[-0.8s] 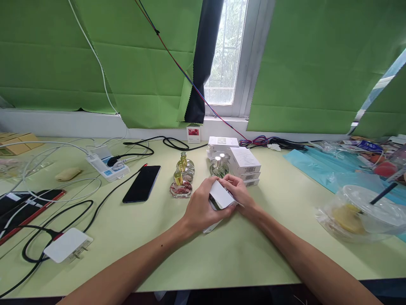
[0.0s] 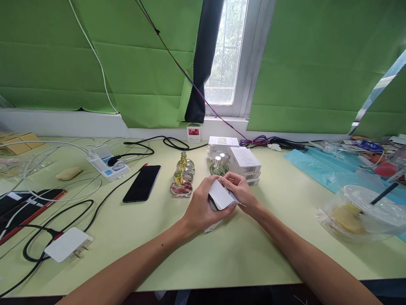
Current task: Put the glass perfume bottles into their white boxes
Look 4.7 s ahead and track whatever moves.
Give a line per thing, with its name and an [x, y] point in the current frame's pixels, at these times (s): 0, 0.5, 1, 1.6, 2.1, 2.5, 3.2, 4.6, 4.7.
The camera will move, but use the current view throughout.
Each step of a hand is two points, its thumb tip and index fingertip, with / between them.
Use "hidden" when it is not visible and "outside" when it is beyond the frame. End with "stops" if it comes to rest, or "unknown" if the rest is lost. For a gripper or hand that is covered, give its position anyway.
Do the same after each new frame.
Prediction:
left hand: [234, 205]/[223, 180] [233, 206]/[220, 176] [232, 206]/[219, 175] [231, 204]/[219, 183] [227, 202]/[219, 185] [227, 203]/[219, 187] [229, 199]/[217, 180] [227, 196]/[215, 173] [226, 195]/[214, 173]
right hand: [219, 178]/[225, 186] [221, 180]/[225, 181] [220, 184]/[223, 180] [227, 180]/[228, 174] [228, 179]/[229, 173] [230, 178]/[230, 171] [230, 177]/[230, 172] [223, 181]/[219, 183] [223, 182]/[219, 184]

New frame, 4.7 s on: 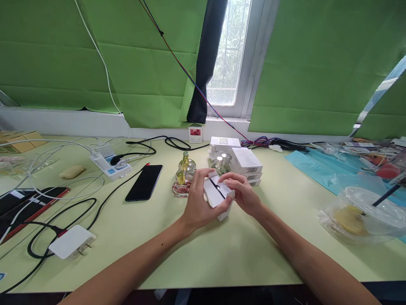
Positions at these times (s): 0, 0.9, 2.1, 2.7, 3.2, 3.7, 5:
left hand: [229, 195]/[217, 173] [224, 195]/[218, 181] [209, 188]/[211, 174] [211, 184]/[209, 173] [211, 186]/[210, 178] [226, 195]/[220, 177] [218, 194]/[222, 181]
right hand: [225, 182]/[221, 184] [226, 185]/[221, 179] [222, 188]/[217, 182] [221, 189]/[216, 183] [221, 189]/[216, 184] [221, 189]/[217, 181] [222, 180]/[219, 175]

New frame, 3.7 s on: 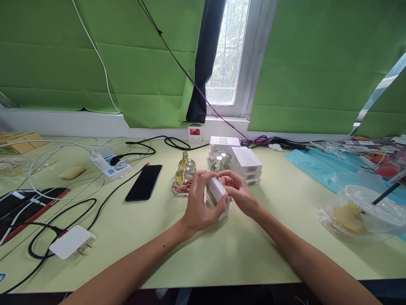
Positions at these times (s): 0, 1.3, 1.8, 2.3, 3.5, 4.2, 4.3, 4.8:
left hand: [225, 194]/[220, 177] [217, 194]/[222, 181] [217, 197]/[223, 182] [219, 200]/[224, 184] [222, 199]/[224, 181] stops
right hand: [220, 188]/[217, 181] [221, 180]/[218, 175] [219, 181]/[217, 175] [219, 188]/[217, 175] [219, 191]/[216, 174] stops

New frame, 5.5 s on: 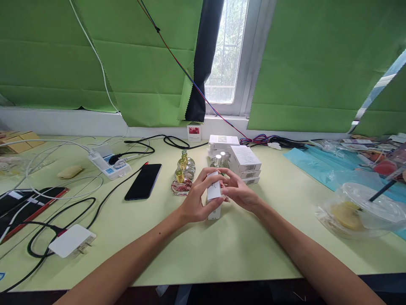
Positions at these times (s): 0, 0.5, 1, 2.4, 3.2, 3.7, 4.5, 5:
left hand: [225, 198]/[228, 182] [226, 198]/[228, 181] [225, 198]/[222, 178] [225, 195]/[225, 182] [218, 196]/[226, 180] [219, 193]/[226, 179] [219, 194]/[228, 181] [219, 191]/[227, 181]

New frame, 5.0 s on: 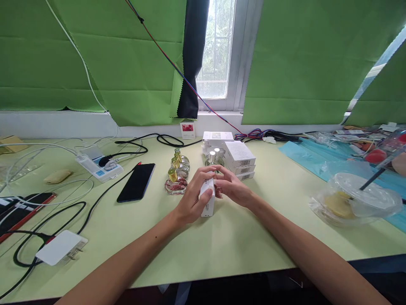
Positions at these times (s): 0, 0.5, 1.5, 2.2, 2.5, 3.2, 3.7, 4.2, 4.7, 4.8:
white perfume box with green picture: [207, 196] [207, 195] [205, 180] [207, 181] [207, 179] [203, 178] [198, 172] [196, 173] [195, 161] [191, 157]
left hand: [211, 189]/[219, 179] [212, 188]/[218, 182] [214, 181]/[210, 166] [219, 189]/[203, 160] [215, 194]/[202, 161] [225, 226]/[227, 234] [222, 222]/[223, 226] [220, 224]/[219, 227] stops
right hand: [214, 182]/[209, 172] [212, 182]/[207, 171] [216, 169]/[216, 170] [212, 177]/[213, 163] [204, 189]/[206, 166] [206, 179]/[199, 169] [194, 167]/[199, 171] [190, 162]/[191, 164] [194, 151]/[190, 150] [193, 150]/[189, 147]

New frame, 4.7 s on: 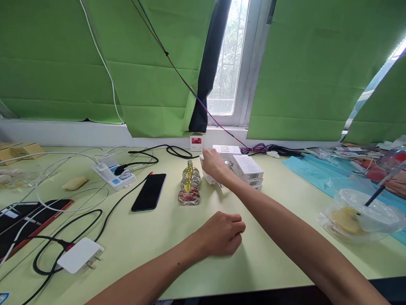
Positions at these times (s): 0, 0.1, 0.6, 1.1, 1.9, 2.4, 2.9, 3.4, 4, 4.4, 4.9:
white perfume box with green picture: [207, 172] [203, 167] [198, 163] [198, 161] [201, 161] stops
pink glass perfume bottle: [189, 197] [189, 197] [189, 197] [189, 197] [187, 197] [197, 195] [212, 191] [213, 188] [210, 180] [207, 177] [206, 177]
left hand: [233, 235]/[233, 239] [233, 234]/[234, 239] [234, 235]/[234, 240] [232, 234]/[235, 239] [236, 242]/[238, 247] [235, 239]/[236, 245] [231, 220]/[233, 227] [219, 205]/[222, 207] [219, 201]/[224, 193] [220, 201]/[223, 190] [218, 201]/[220, 189]
right hand: [208, 162]/[203, 161] [206, 162]/[202, 159] [205, 159]/[196, 154] [205, 158]/[198, 151] [189, 201]/[182, 187] [202, 198]/[193, 188] [216, 192]/[209, 180] [243, 171]/[243, 162] [247, 166]/[251, 160] [240, 168]/[247, 160] [241, 170]/[249, 161]

